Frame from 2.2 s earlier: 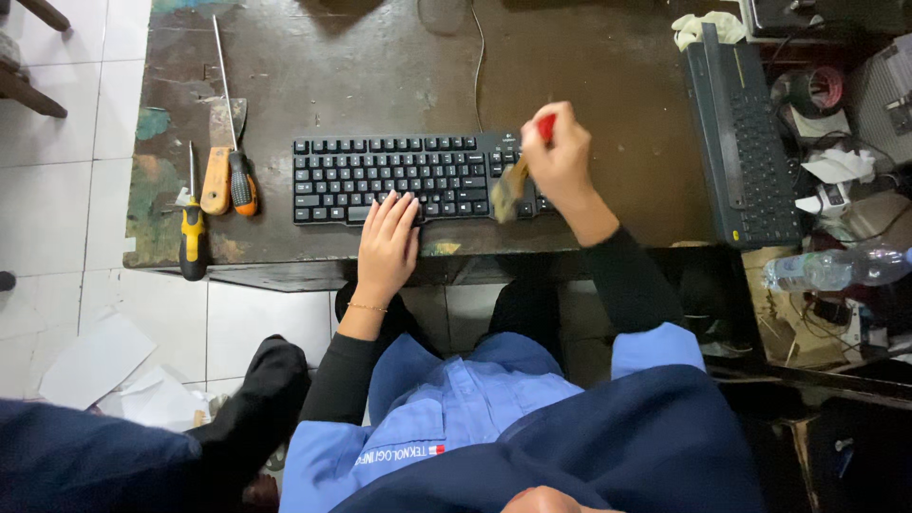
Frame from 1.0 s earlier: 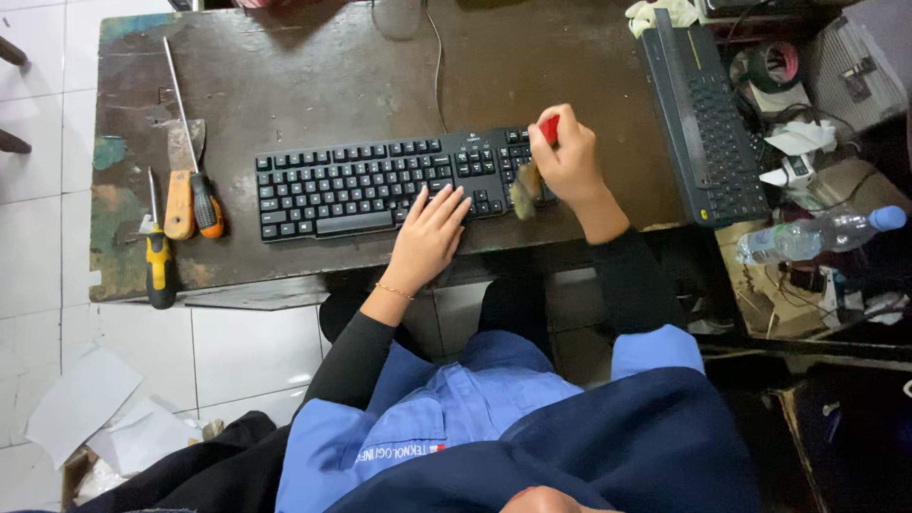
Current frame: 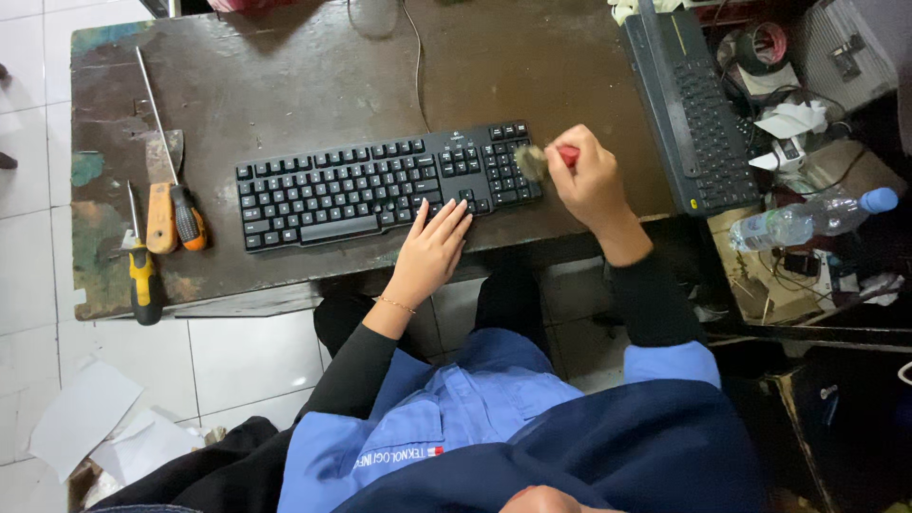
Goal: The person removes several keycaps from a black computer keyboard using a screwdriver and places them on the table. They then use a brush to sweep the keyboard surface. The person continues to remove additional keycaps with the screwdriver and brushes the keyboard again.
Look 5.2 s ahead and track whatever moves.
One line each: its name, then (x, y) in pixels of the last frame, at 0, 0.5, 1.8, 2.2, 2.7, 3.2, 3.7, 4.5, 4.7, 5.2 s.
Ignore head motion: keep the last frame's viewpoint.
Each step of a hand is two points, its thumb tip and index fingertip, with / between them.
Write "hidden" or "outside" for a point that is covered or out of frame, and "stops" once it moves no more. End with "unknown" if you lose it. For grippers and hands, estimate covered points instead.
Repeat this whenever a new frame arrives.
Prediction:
paintbrush with red-tipped wooden handle: (546, 160) (525, 86) (508, 112) (511, 138) (547, 86) (510, 147) (476, 180) (529, 157) (565, 85) (286, 173)
left hand: (461, 240)/(472, 217) (460, 246)/(471, 225) (431, 238)/(440, 214) (479, 238)/(482, 201) (447, 258)/(453, 240) (347, 254)/(342, 230) (299, 258)/(280, 237) (387, 234)/(382, 202) (375, 242)/(369, 213) (170, 280)/(101, 270)
right hand: (551, 150)/(559, 149) (533, 81)/(540, 77) (510, 104)/(516, 102) (525, 101)/(533, 102) (556, 70)/(567, 68) (524, 121)/(530, 129) (467, 137)/(477, 146) (528, 105)/(536, 112) (568, 67)/(574, 73) (274, 225)/(273, 233)

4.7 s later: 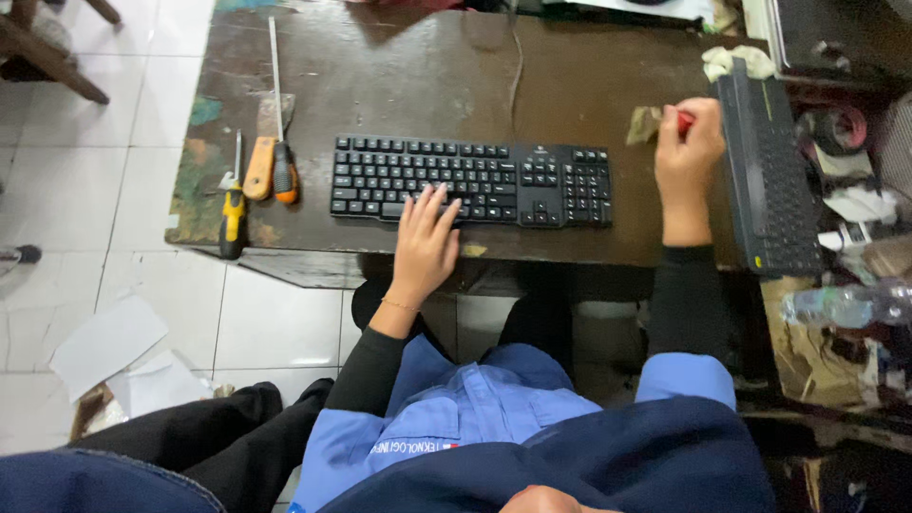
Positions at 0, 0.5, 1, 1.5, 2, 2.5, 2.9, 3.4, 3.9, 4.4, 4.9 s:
paintbrush with red-tipped wooden handle: (660, 124) (396, 149) (313, 159) (314, 169) stops
yellow and black screwdriver: (234, 201) (234, 201) (206, 221) (499, 186) (600, 161) (568, 129) (600, 143) (608, 170) (608, 168) (627, 168) (637, 187)
left hand: (455, 230)/(459, 201) (258, 226)/(207, 202) (225, 251)/(199, 240) (492, 251)/(482, 212) (519, 182)/(527, 169) (515, 178)/(522, 171) (524, 173)/(534, 164) (527, 174)/(532, 176) (526, 176)/(533, 171) (520, 145)/(523, 138) (525, 107)/(529, 107)
right hand: (676, 105)/(680, 112) (389, 189)/(385, 195) (305, 209)/(284, 200) (496, 193)/(495, 162) (599, 170)/(599, 169) (540, 149)/(548, 145) (587, 153)/(592, 153) (599, 178)/(592, 170) (601, 176)/(592, 169) (628, 179)/(620, 166) (638, 194)/(629, 182)

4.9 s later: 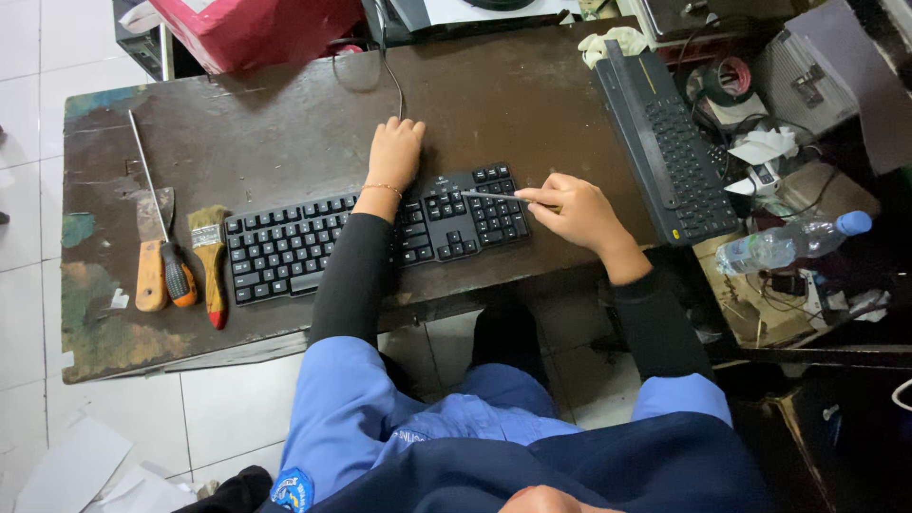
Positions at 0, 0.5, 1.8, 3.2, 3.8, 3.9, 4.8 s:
yellow and black screwdriver: (530, 200) (524, 201) (507, 176) (527, 195) (521, 185) (525, 179) (482, 157)
left hand: (414, 138)/(418, 137) (410, 129)/(423, 114) (441, 202)/(442, 199) (420, 136)/(424, 131) (417, 144)/(423, 119) (420, 147)/(426, 137) (443, 204)/(440, 199)
right hand: (534, 207)/(523, 196) (527, 207)/(519, 200) (503, 185)/(502, 178) (521, 199)/(515, 194) (519, 187)/(520, 186) (520, 182)/(521, 181) (457, 168)/(467, 168)

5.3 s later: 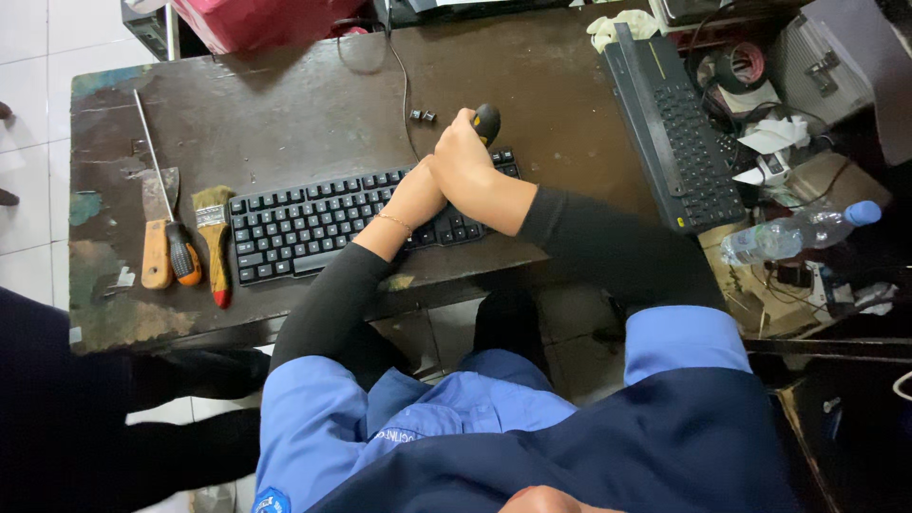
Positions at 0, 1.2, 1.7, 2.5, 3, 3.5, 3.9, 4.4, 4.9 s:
yellow and black screwdriver: (475, 140) (484, 140) (526, 156) (530, 164) (530, 167) (527, 160) (525, 164) (526, 156) (524, 165)
right hand: (444, 157)/(458, 157) (463, 155)/(469, 153) (519, 164)/(516, 158) stops

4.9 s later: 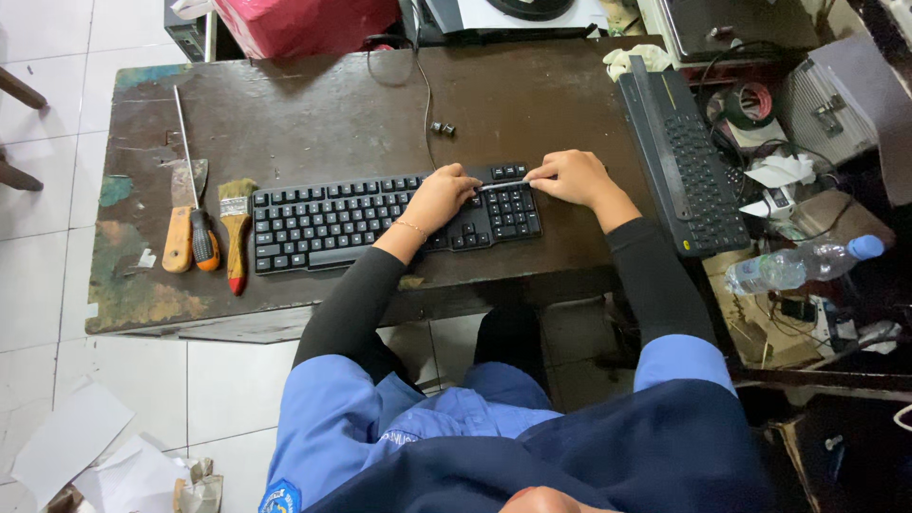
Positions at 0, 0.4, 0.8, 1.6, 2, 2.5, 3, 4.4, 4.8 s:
yellow and black screwdriver: (537, 181) (539, 176) (543, 152) (486, 151) (473, 127) (475, 120) (510, 174) (512, 186) (519, 179)
black keycap: hidden hidden (475, 171) hidden hidden (462, 122) stops
left hand: (472, 195)/(476, 188) (473, 195)/(471, 186) (477, 174)/(479, 167) (456, 170)/(450, 152) (417, 176)/(416, 161) (420, 178)/(419, 161) (437, 202)/(441, 192) (449, 206)/(453, 194) (446, 198)/(448, 185)
right hand: (532, 183)/(527, 179) (535, 179)/(531, 176) (532, 163)/(533, 151) (475, 161)/(478, 151) (466, 138)/(468, 127) (463, 132)/(467, 110) (521, 183)/(502, 176) (506, 192)/(501, 189) (515, 182)/(510, 181)

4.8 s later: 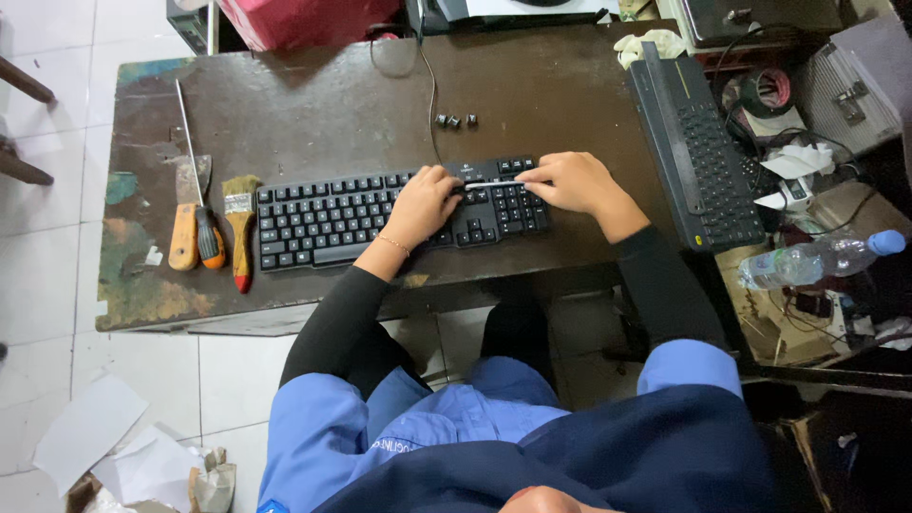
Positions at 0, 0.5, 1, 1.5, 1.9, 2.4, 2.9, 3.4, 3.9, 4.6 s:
yellow and black screwdriver: (530, 181) (564, 195) (543, 178) (514, 156) (498, 160) (490, 162) (536, 181) (532, 184) (576, 152) (572, 156)
black keycap: (459, 188) (449, 159) (438, 131) (438, 131) (438, 131) (438, 131) (438, 131) (438, 131) hidden hidden
black keycap: hidden hidden hidden hidden hidden hidden (468, 194) (464, 196) (453, 133) (457, 131)
left hand: (455, 200)/(457, 186) (442, 133)/(445, 122) (446, 166)/(451, 152) (464, 204)/(466, 193) (463, 202)/(461, 195) (462, 201)/(462, 193) (469, 204)/(468, 192) (469, 205)/(467, 192) (449, 142)/(453, 130) (451, 140)/(450, 123)
right hand: (526, 184)/(521, 182) (564, 198)/(555, 193) (537, 184)/(537, 180) (495, 168)/(501, 170) (472, 174)/(481, 177) (462, 179)/(474, 177) (525, 189)/(526, 180) (523, 188)/(529, 186) (571, 151)/(575, 151) (569, 153)/(571, 155)

